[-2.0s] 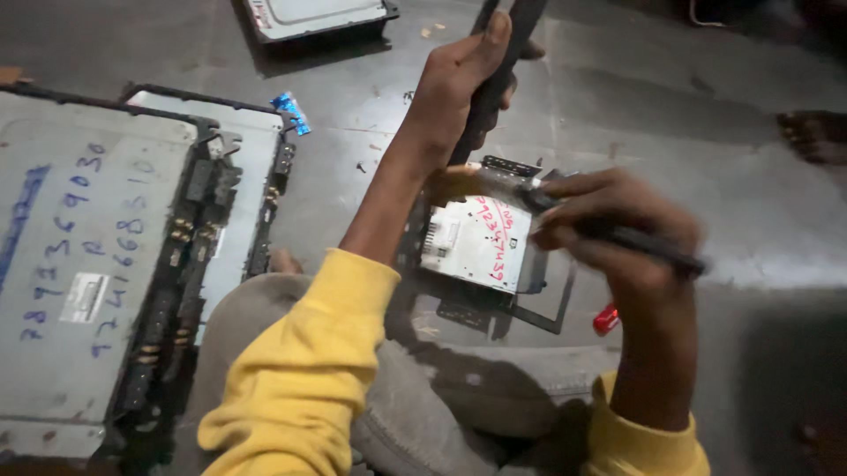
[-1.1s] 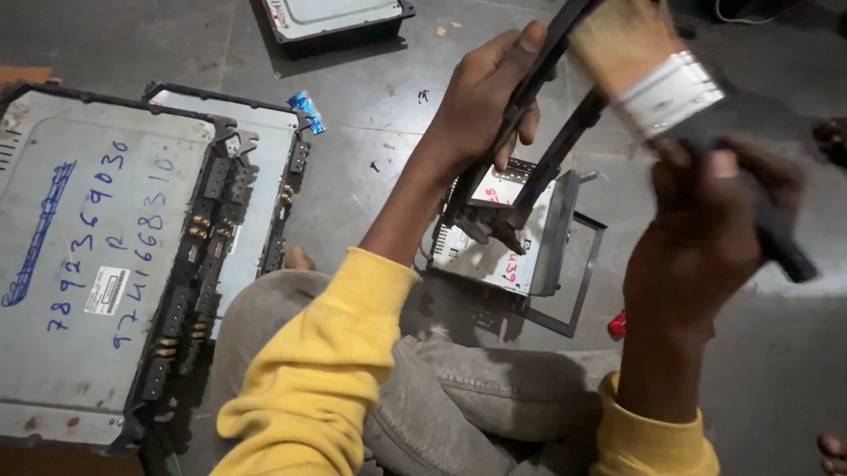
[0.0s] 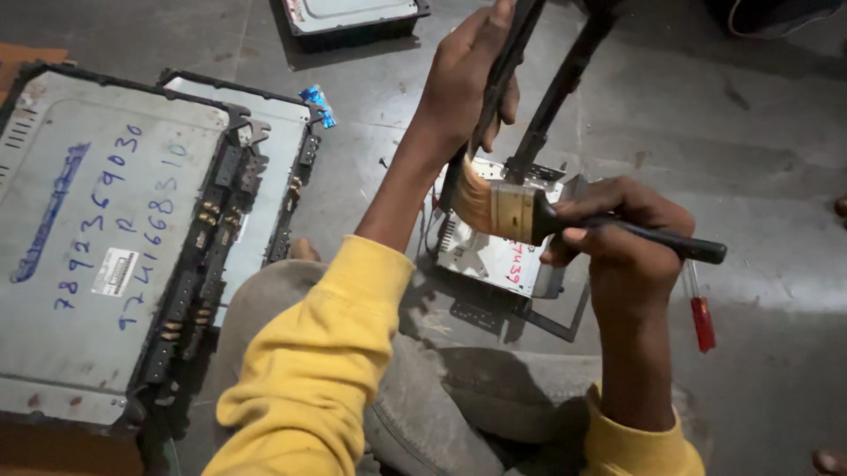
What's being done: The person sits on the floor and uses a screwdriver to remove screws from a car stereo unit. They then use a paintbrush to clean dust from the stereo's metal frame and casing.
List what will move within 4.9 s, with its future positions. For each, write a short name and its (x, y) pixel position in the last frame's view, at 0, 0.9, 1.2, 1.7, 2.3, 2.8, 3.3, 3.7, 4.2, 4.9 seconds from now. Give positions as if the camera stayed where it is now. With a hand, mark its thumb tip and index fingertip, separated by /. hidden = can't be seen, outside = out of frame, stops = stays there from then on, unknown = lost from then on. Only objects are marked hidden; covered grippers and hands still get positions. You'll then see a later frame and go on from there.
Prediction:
black-handled paintbrush: (556, 219) (632, 199) (683, 171) (655, 213) (637, 199) (604, 305) (700, 338) (742, 246) (739, 239) (731, 250)
black plastic stereo frame: (532, 86) (580, 108) (576, 127) (571, 122) (572, 123) (566, 100) (539, 99) (596, 91) (605, 121) (595, 133)
left hand: (500, 8)/(511, 56) (578, 65)/(587, 59) (573, 51)/(574, 87) (581, 48)/(597, 69) (575, 70)/(581, 99) outside/(567, 63) outside/(539, 15) (544, 1)/(593, 63) (596, 69)/(623, 85) (605, 68)/(627, 101)
right hand: (587, 230)/(570, 211) (689, 204)/(678, 195) (742, 196)/(721, 183) (598, 179)/(619, 138) (588, 193)/(573, 180) (542, 318)/(524, 294) (622, 342)/(612, 289) (691, 254)/(707, 203) (675, 222)/(722, 174) (676, 220)/(702, 178)

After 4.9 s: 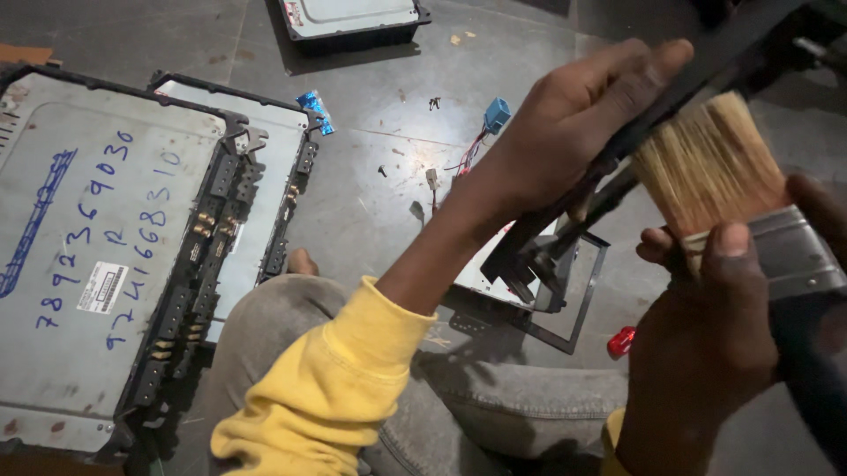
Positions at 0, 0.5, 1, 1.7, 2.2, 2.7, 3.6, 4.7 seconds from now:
black-handled paintbrush: (781, 278) (717, 268) (829, 267) (846, 237) (734, 255) outside (753, 264) (651, 268)
black plastic stereo frame: (635, 145) (640, 129) (640, 145) (616, 164) (638, 132) (665, 170) (649, 139) (631, 112)
left hand: (655, 78)/(670, 112) (639, 59)/(658, 79) (652, 77)/(659, 100) (664, 115)/(637, 149) (626, 67)/(622, 105) (578, 32)/(626, 95) (600, 55)/(618, 115) (573, 31)/(607, 79)
right hand: (723, 244)/(748, 198) (639, 225)/(656, 181) (738, 217)/(774, 172) (802, 209)/(817, 175) (659, 211)/(661, 175) (710, 230)/(723, 208) (659, 231)/(657, 194) (602, 207)/(649, 170)

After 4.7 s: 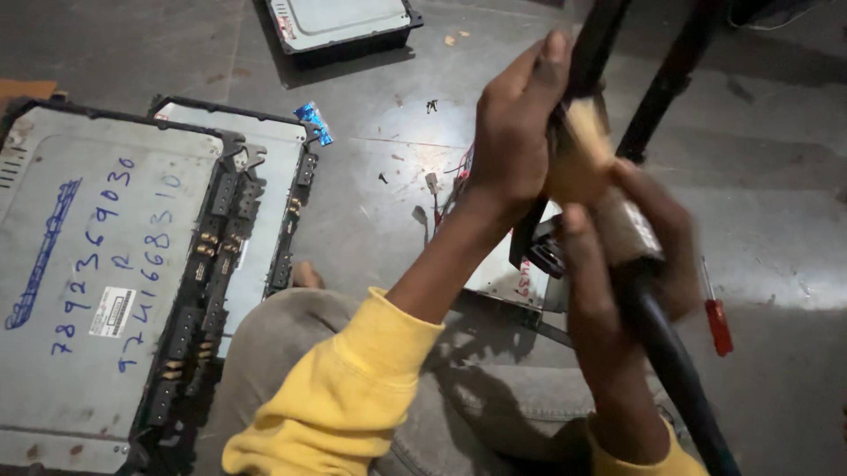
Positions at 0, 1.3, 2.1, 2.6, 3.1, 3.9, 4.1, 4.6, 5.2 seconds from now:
black-handled paintbrush: (635, 271) (598, 215) (620, 200) (656, 168) (722, 146) (649, 164) (658, 160) (655, 172) (652, 176)
black plastic stereo frame: (609, 119) (557, 173) (561, 174) (563, 170) (521, 167) (547, 146) (553, 143) (537, 158) (524, 169)
left hand: (544, 47)/(584, 89) (522, 107)/(539, 134) (519, 108)/(541, 132) (549, 107)/(536, 150) (556, 91)/(521, 128) (558, 131)/(571, 90) (557, 134)/(572, 95) (552, 128)/(566, 91) (553, 123)/(559, 89)
right hand: (584, 214)/(626, 175) (556, 187)/(564, 158) (574, 175)/(586, 147) (632, 144)/(646, 119) (697, 136)/(719, 114) (641, 146)/(658, 132) (643, 144)/(661, 129) (647, 150)/(666, 137) (650, 163)/(661, 150)

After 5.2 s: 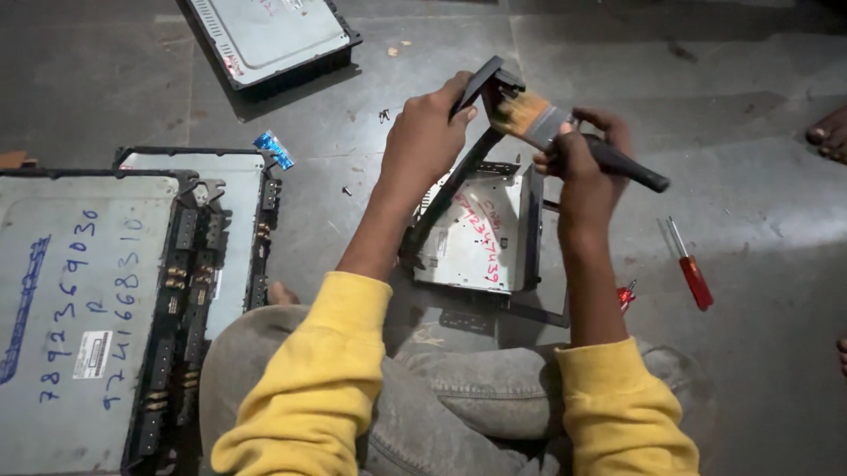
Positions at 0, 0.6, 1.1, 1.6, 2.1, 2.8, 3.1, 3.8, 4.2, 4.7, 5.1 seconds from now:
black-handled paintbrush: (577, 141) (564, 155) (554, 170) (518, 206) (523, 236) (530, 196) (509, 206) (501, 229) (518, 174) (531, 174) (560, 150)
left hand: (472, 110)/(470, 77) (472, 114)/(463, 77) (465, 158)/(445, 100) (469, 145)/(450, 97) (459, 138)/(443, 102) (457, 133)/(438, 98) (454, 130)/(431, 97) (465, 130)/(445, 98) (464, 127)/(446, 95) (462, 129)/(444, 96) (459, 132)/(446, 98)
right hand: (570, 129)/(581, 115) (559, 149)/(570, 124) (565, 177)/(559, 165) (563, 182)/(550, 184) (565, 190)/(556, 197) (565, 187)/(562, 192) (546, 197)/(540, 196) (525, 233)/(512, 220) (524, 201)/(525, 186) (560, 174)/(552, 169) (572, 170)/(578, 156)

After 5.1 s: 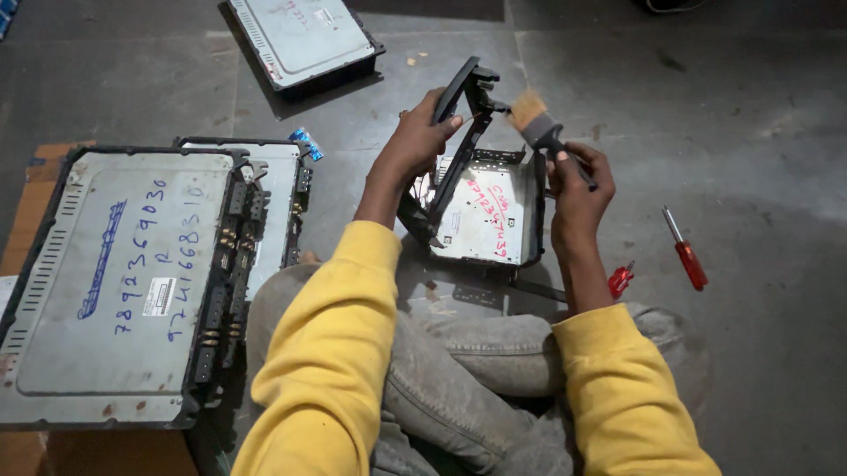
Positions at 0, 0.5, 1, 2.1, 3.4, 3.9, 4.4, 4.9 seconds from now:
black-handled paintbrush: (549, 139) (527, 159) (545, 145) (604, 148) (549, 138) (534, 137) (521, 125) (532, 139)
black plastic stereo frame: (447, 148) (446, 151) (434, 158) (429, 166) (422, 176) (425, 174) stops
left hand: (462, 122)/(451, 96) (459, 125)/(449, 99) (446, 133)/(442, 104) (412, 137)/(422, 115) (410, 144)/(432, 118) (411, 144)/(431, 121) (412, 148)/(430, 126) (447, 133)/(433, 139)
right hand: (559, 156)/(564, 144) (572, 156)/(563, 155) (590, 163)/(580, 153) (633, 161)/(622, 154) (561, 164)/(561, 150) (550, 166)/(555, 156) (531, 169)/(537, 162) (539, 160)/(550, 165)

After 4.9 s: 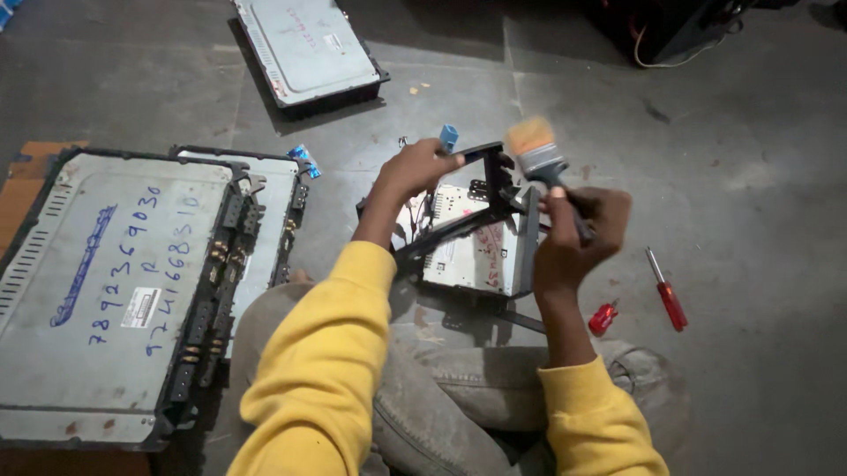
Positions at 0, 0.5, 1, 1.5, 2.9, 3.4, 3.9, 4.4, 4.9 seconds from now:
black-handled paintbrush: (549, 178) (485, 214) (477, 197) (541, 179) (511, 190) (503, 200) (501, 203) (494, 210) (510, 201)
black plastic stereo frame: (439, 201) (444, 214) (441, 210) (447, 206) (444, 210) (444, 210) (443, 210) (444, 210) (450, 216)
left hand: (462, 161)/(446, 165) (456, 123)/(443, 160) (456, 121)/(448, 172) (457, 123)/(444, 179) (458, 125)/(449, 170) (460, 126)/(451, 165) (459, 125)/(449, 167) (458, 124)/(449, 161) (426, 96)/(475, 156)
right hand: (555, 199)/(565, 204) (520, 209)/(520, 208) (504, 202)/(502, 204) (578, 178)/(568, 184) (544, 184)/(533, 194) (554, 184)/(544, 195) (551, 185)/(540, 197) (545, 188)/(535, 203) (563, 190)/(552, 200)

